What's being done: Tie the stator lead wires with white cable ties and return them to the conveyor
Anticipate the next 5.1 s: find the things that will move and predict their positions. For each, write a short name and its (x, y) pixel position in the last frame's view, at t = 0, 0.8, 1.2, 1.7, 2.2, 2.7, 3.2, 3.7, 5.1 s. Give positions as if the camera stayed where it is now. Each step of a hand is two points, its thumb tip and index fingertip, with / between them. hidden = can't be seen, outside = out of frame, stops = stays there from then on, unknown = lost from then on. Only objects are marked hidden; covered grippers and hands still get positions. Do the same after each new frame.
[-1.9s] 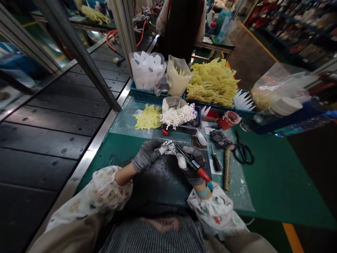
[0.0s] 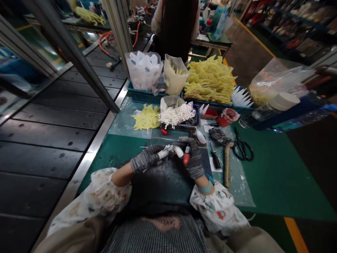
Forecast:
marker pen with red end: (187, 153) (181, 151) (182, 150) (184, 157) (188, 163) (190, 163) (198, 159) (197, 160) (196, 156)
left hand: (173, 153)/(172, 156) (172, 158)/(177, 154) (173, 156)/(174, 158) (170, 148)/(170, 154) (171, 148)/(164, 158) (169, 149)/(165, 159) (164, 150)/(164, 140) (159, 118)/(163, 111) (171, 147)/(173, 143)
right hand: (176, 147)/(179, 142) (169, 152)/(172, 144) (172, 148)/(175, 142) (171, 153)/(172, 146) (176, 157)/(176, 151) (179, 154)/(179, 154) (184, 149)/(185, 149) (183, 150)/(183, 146) (186, 146)/(184, 141)

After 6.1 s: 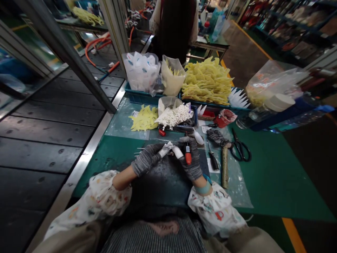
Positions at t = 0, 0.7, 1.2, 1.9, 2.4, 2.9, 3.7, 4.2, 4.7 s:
marker pen with red end: (188, 150) (188, 149) (184, 151) (185, 151) (198, 157) (183, 161) (186, 151) stops
small bunch of white cable ties: (164, 148) (164, 148) (165, 149) (165, 149) (158, 144) (162, 148) (164, 149) hidden hidden
right hand: (175, 147)/(180, 142) (173, 147)/(179, 143) (172, 148)/(176, 144) (174, 147)/(178, 144) (186, 150)/(184, 143) (168, 157)/(171, 151) (175, 146)/(178, 143) unknown

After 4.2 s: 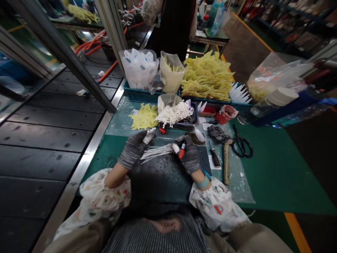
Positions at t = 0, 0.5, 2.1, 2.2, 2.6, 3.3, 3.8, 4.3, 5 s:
marker pen with red end: (187, 149) (188, 149) (188, 154) (189, 155) (198, 155) (191, 164) (200, 159) (198, 160) (195, 161)
bundle of white cable ties: (157, 153) (160, 153) (161, 160) (162, 160) (162, 151) (162, 152) (164, 150) (157, 152) (157, 152)
left hand: (157, 135)/(155, 140) (171, 152)/(168, 158) (169, 151)/(173, 161) (168, 150)/(170, 163) (171, 148)/(161, 156) (169, 152)/(165, 152) (161, 149)/(165, 145) (157, 122)/(158, 111) (159, 102)/(157, 103)

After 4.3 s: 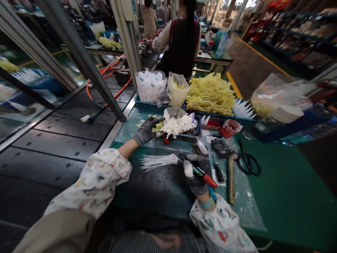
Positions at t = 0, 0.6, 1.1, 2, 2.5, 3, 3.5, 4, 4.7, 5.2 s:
marker pen with red end: (199, 172) (196, 173) (195, 169) (192, 160) (191, 158) (193, 158) (192, 158) (191, 157) (192, 172) (190, 172)
small bunch of white cable ties: hidden (157, 112) (138, 105) (171, 155) (172, 156) (171, 155) (171, 157) (168, 153) stops
left hand: (161, 133)/(163, 122) (164, 114)/(162, 115) (141, 106)/(147, 105) (175, 160)/(173, 165) (174, 159)/(173, 162) (175, 158)/(175, 159) (173, 159)/(174, 162) (172, 156)/(173, 154) (169, 153)/(170, 154) (169, 156)/(170, 156)
right hand: (185, 159)/(186, 159) (183, 162)/(185, 161) (183, 162)/(186, 155) (177, 155)/(183, 152) (177, 155)/(184, 150) (178, 154)/(185, 150) unknown

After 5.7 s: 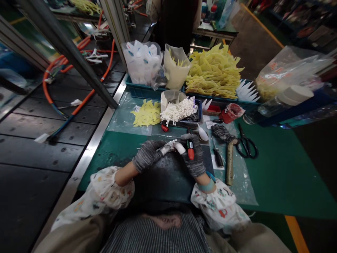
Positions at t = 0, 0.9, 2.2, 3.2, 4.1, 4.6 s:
marker pen with red end: (190, 146) (192, 146) (189, 162) (193, 146) (195, 152) (236, 127)
small red marker cap: (165, 129) (165, 129) (165, 129) (165, 129) (173, 144) (219, 121)
bundle of white cable ties: (162, 149) (163, 150) (162, 150) (176, 158) (176, 158) (172, 151)
left hand: (171, 147)/(170, 152) (175, 150)/(174, 153) (175, 151)/(167, 159) (162, 132)/(164, 127) (169, 146)/(174, 140) (166, 151)/(163, 131)
right hand: (177, 142)/(182, 139) (177, 143)/(184, 139) (178, 156)/(177, 152) (184, 139)/(183, 137) (186, 142)/(183, 148) (226, 123)/(225, 123)

